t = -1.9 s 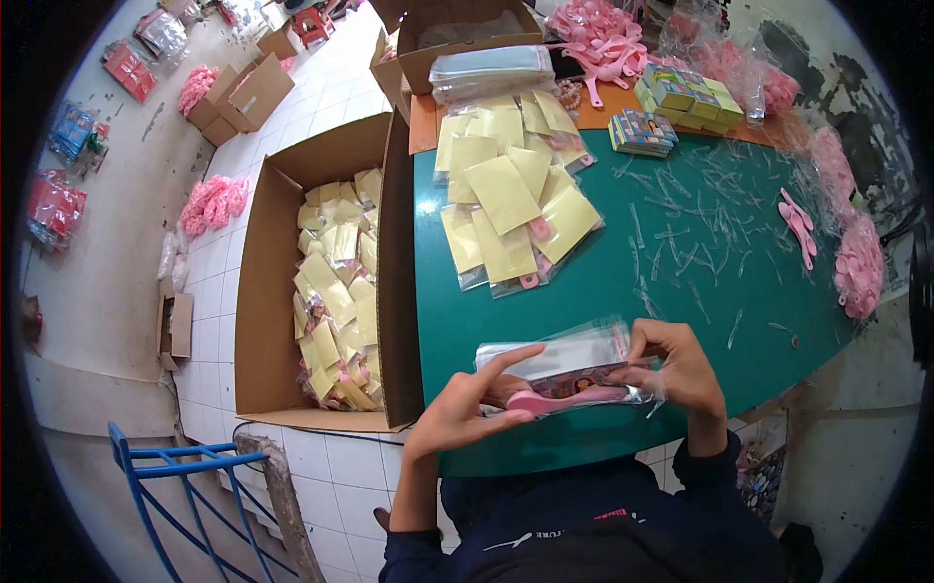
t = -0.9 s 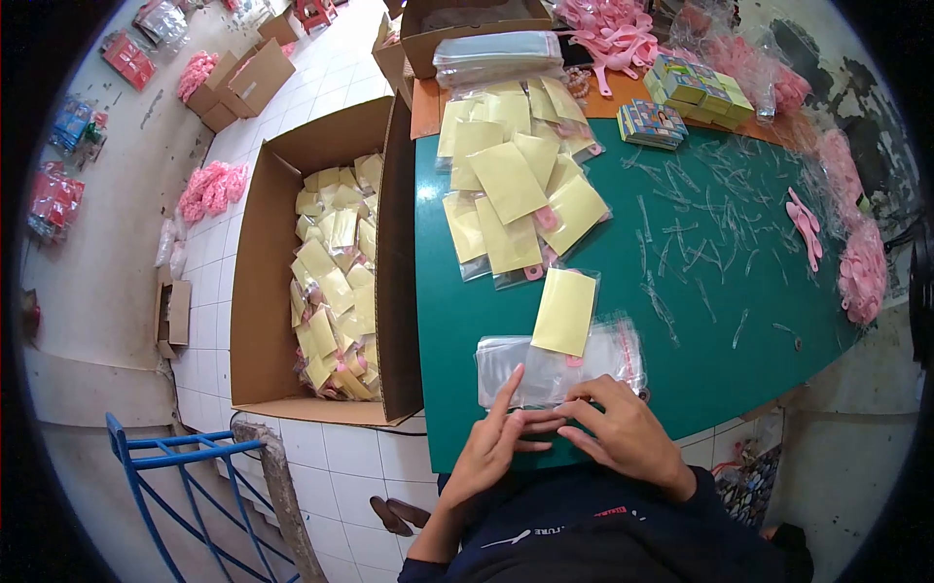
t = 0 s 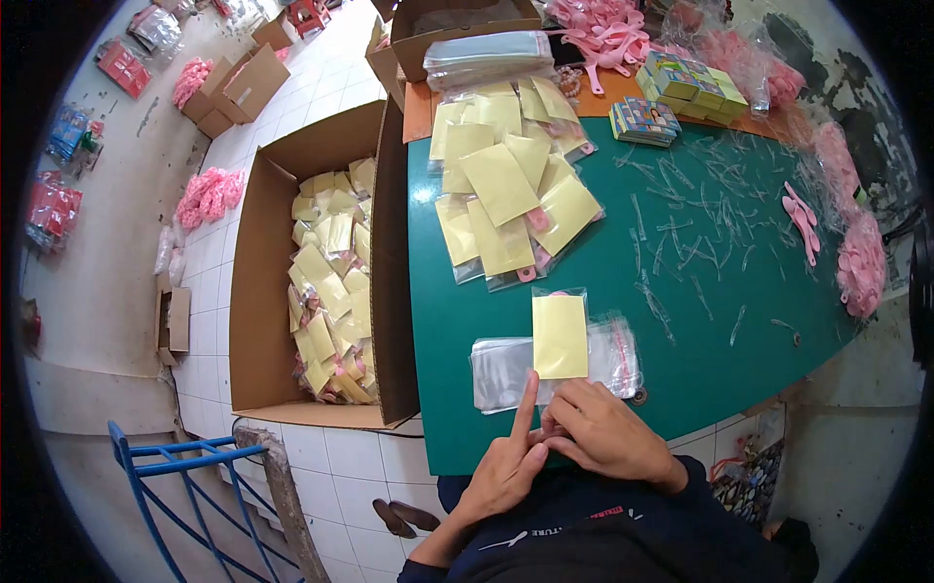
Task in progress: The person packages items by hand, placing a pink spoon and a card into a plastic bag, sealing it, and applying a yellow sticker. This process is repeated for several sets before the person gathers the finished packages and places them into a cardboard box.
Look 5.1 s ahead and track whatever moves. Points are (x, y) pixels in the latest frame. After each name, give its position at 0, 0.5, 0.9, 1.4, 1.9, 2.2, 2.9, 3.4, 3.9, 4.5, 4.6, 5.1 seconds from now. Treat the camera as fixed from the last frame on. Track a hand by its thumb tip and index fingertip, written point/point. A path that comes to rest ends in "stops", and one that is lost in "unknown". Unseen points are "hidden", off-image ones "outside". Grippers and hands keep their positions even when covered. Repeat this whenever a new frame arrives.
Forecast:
clear bag with card and pink spoon: (560, 340) (556, 342) (543, 335) (545, 346) (547, 345) (548, 350) (550, 362) (551, 366) (549, 367) (568, 148) stops
pink plastic spoon: (803, 229) (803, 229) (803, 229) (803, 229) (803, 229) (803, 229) (803, 229) (803, 229) (803, 229) (800, 224) (800, 223) (758, 222)
left hand: (546, 439)/(521, 376) (537, 414)/(525, 363) (522, 401)/(527, 374) (528, 411)/(545, 405) (520, 406)/(552, 404) (506, 411)/(543, 403) (538, 423)/(532, 416) (535, 414)/(524, 402) (532, 418)/(517, 376) (420, 413)/(420, 398) (405, 407)/(408, 394) (412, 397)/(417, 387)
right hand: (549, 445)/(554, 426) (544, 448)/(550, 429) (579, 468)/(579, 449) (714, 248)/(722, 225) (632, 378)/(623, 341) (589, 410)/(584, 387) (584, 405)/(585, 399) (587, 393)/(593, 383) (598, 387)/(588, 354) (771, 190)/(768, 181) (798, 204)/(796, 192) (766, 219)/(759, 199)

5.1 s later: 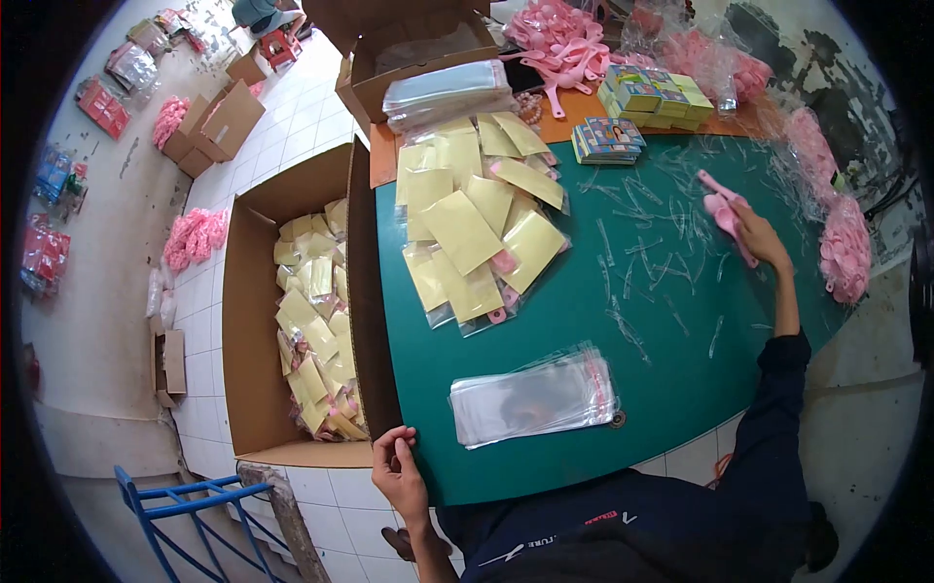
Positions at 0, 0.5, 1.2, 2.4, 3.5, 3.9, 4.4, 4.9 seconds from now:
pink plastic spoon: (722, 191) (682, 196) (682, 192) (705, 293) (597, 389) (571, 416) (488, 468) (462, 447)
pink plastic spoon: (731, 229) (694, 252) stops
clear plastic bag: hidden hidden hidden (554, 392) (543, 442) (550, 444) (464, 493) (434, 439)
left hand: (398, 437)/(403, 428) (399, 436)/(403, 428) (398, 437)/(403, 428) (544, 374)/(543, 360) (538, 438)/(529, 397) (527, 432)/(540, 416) (436, 451)/(486, 448) (404, 409)/(444, 416)
right hand: (740, 223)/(731, 203) (769, 198)/(767, 187) (687, 194)/(689, 187) (713, 268)/(705, 258) (639, 379)/(632, 380) (587, 417)/(586, 407) (716, 173)/(723, 167) (632, 128)/(643, 126)

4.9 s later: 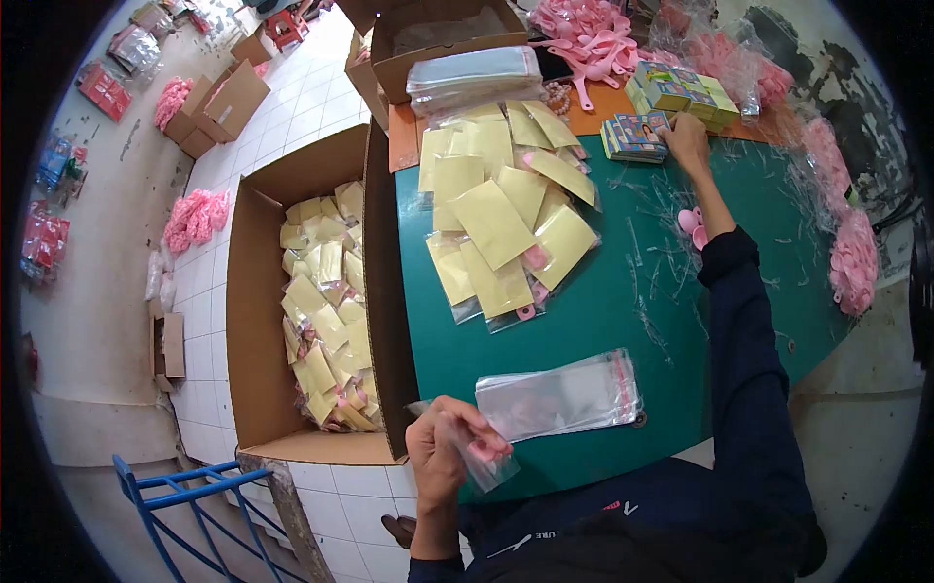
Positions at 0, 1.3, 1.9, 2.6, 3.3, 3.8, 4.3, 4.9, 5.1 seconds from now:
pink plastic spoon: (486, 446) (550, 418) (542, 433) (580, 453) (573, 439) (562, 432) (552, 425) stops
clear plastic bag: (470, 445) (569, 413) (557, 417) (585, 440) (574, 429) (555, 386) (531, 392) stops
picture card with yellow back: (652, 131) (618, 399) (570, 396) (581, 427) (565, 423) (550, 375) (530, 384) stops
left hand: (440, 415)/(479, 420) (553, 400)/(561, 400) (543, 397)/(546, 399) (587, 437)/(569, 371) (541, 453)/(511, 375) (540, 443)/(510, 385) (512, 477)/(494, 436) (527, 471)/(515, 430) (528, 460)/(515, 426)
right hand: (660, 126)/(670, 125) (668, 398)/(660, 383) (740, 233)/(738, 220) (595, 432)/(586, 415) (599, 420)/(607, 403) (598, 454)/(583, 416) (545, 482)/(539, 465) (547, 486)/(547, 477) (556, 498)/(553, 487)

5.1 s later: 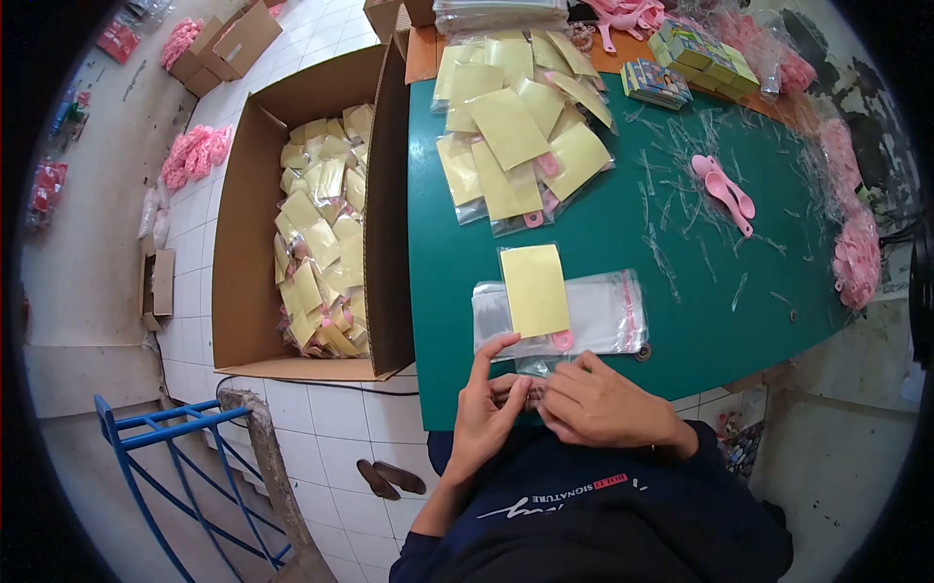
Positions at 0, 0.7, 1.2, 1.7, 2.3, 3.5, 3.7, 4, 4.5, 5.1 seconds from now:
pink plastic spoon: (560, 340) (566, 350) (570, 365) (565, 366) (567, 373) (543, 97) stops
pink plastic spoon: (730, 203) (730, 203) (730, 203) (730, 203) (730, 203) (769, 199) (686, 279) (669, 268) (620, 295) (553, 314)
clear plastic bag: (536, 300) (535, 314) (538, 325) (532, 323) (533, 330) (507, 75) stops
picture card with yellow back: (534, 290) (533, 303) (535, 317) (530, 317) (532, 324) (504, 70) stops
clear plastic bag: hidden hidden hidden hidden hidden (591, 311) (591, 312) (565, 295) (613, 301) (552, 284)
left hand: (526, 379)/(513, 339) (528, 406)/(543, 389) (530, 393)/(527, 383) (527, 384)/(507, 364) (524, 393)/(513, 346) (586, 291)/(586, 278) (584, 295)/(579, 284) (562, 292)/(544, 261) (594, 307)/(592, 260) (544, 263)/(569, 263)
right hand: (554, 426)/(553, 412) (587, 378)/(587, 357) (587, 371)/(586, 364) (579, 357)/(584, 352) (581, 365)/(573, 320) (789, 209)/(792, 203) (737, 254)/(740, 241) (711, 252)/(723, 236) (654, 266)/(672, 245) (675, 75)/(688, 86)

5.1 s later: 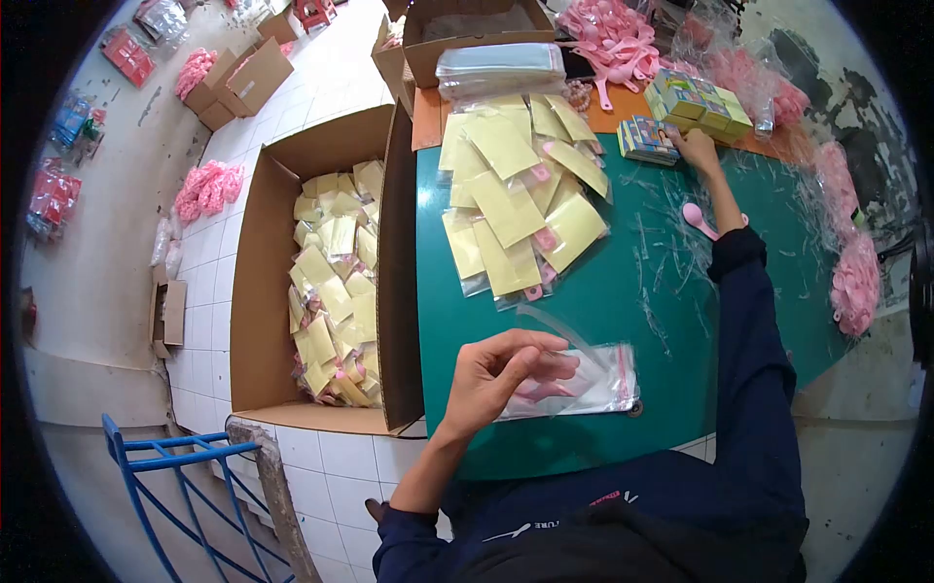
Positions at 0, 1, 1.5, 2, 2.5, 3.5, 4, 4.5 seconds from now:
pink plastic spoon: (544, 388) (550, 389) (584, 411) (590, 409) (561, 372) (569, 392) (563, 400) (569, 403)
clear plastic bag: (543, 364) (564, 379) (590, 394) (588, 396) (556, 333) (554, 354) (555, 361) (556, 365)
picture card with yellow back: (660, 136) (622, 364) (589, 385) (585, 388) (557, 322) (553, 343) (555, 351) (555, 354)
left hand: (535, 348)/(559, 345) (565, 369)/(569, 370) (595, 406)/(590, 328) (541, 413)/(527, 341) (529, 419)/(513, 367) (541, 422)/(533, 376) (538, 427)/(554, 407) (541, 445)/(557, 430)
right hand: (670, 128)/(683, 136) (665, 348)/(662, 337) (603, 403)/(606, 379) (630, 387)/(631, 371) (557, 432)/(559, 409) (620, 463)/(619, 450) (655, 377)/(647, 346) (588, 410)/(585, 393)

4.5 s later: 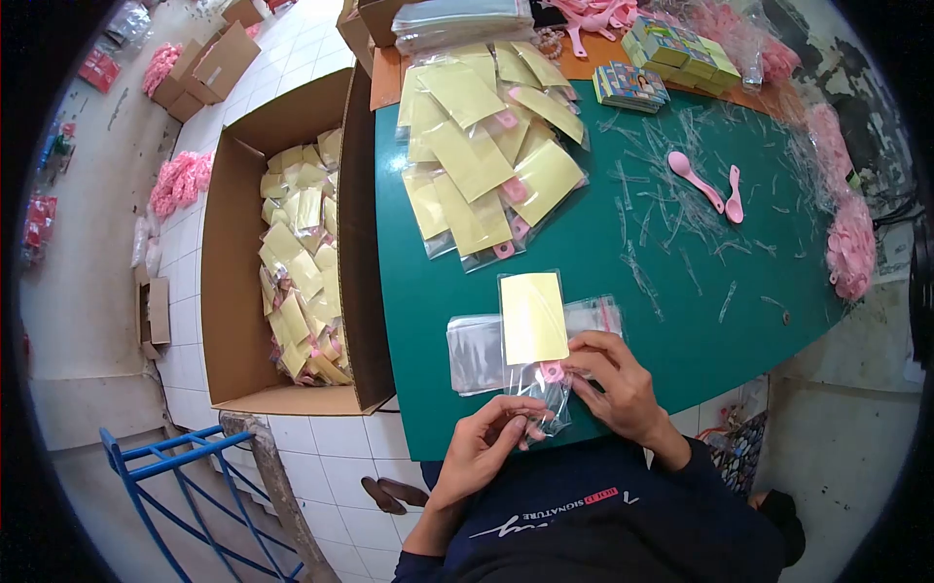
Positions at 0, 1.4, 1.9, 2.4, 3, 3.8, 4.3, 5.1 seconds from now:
pink plastic spoon: (552, 372) (563, 393) (568, 388) (565, 393) (560, 369) (486, 234) stops
pink plastic spoon: (696, 181) (696, 181) (696, 181) (696, 181) (696, 181) (695, 175) (656, 271) (628, 295)
clear plastic bag: (534, 329) (530, 351) (534, 347) (534, 350) (525, 306) (474, 189) stops
picture card with yellow back: (533, 318) (530, 345) (532, 340) (533, 343) (524, 301) (474, 182) stops
left hand: (522, 421)/(538, 403) (525, 418)/(516, 409) (523, 409)/(498, 391) (519, 410)/(510, 383) (512, 348)/(495, 307) (572, 325)/(578, 307) (557, 322)/(551, 309) (546, 332)/(539, 292)
right hand: (572, 380)/(567, 361) (573, 384)/(576, 377) (575, 378)/(587, 368) (573, 380)/(566, 349) (613, 352)/(604, 312) (718, 196)/(722, 191) (713, 267)/(713, 254) (678, 264)/(699, 246)

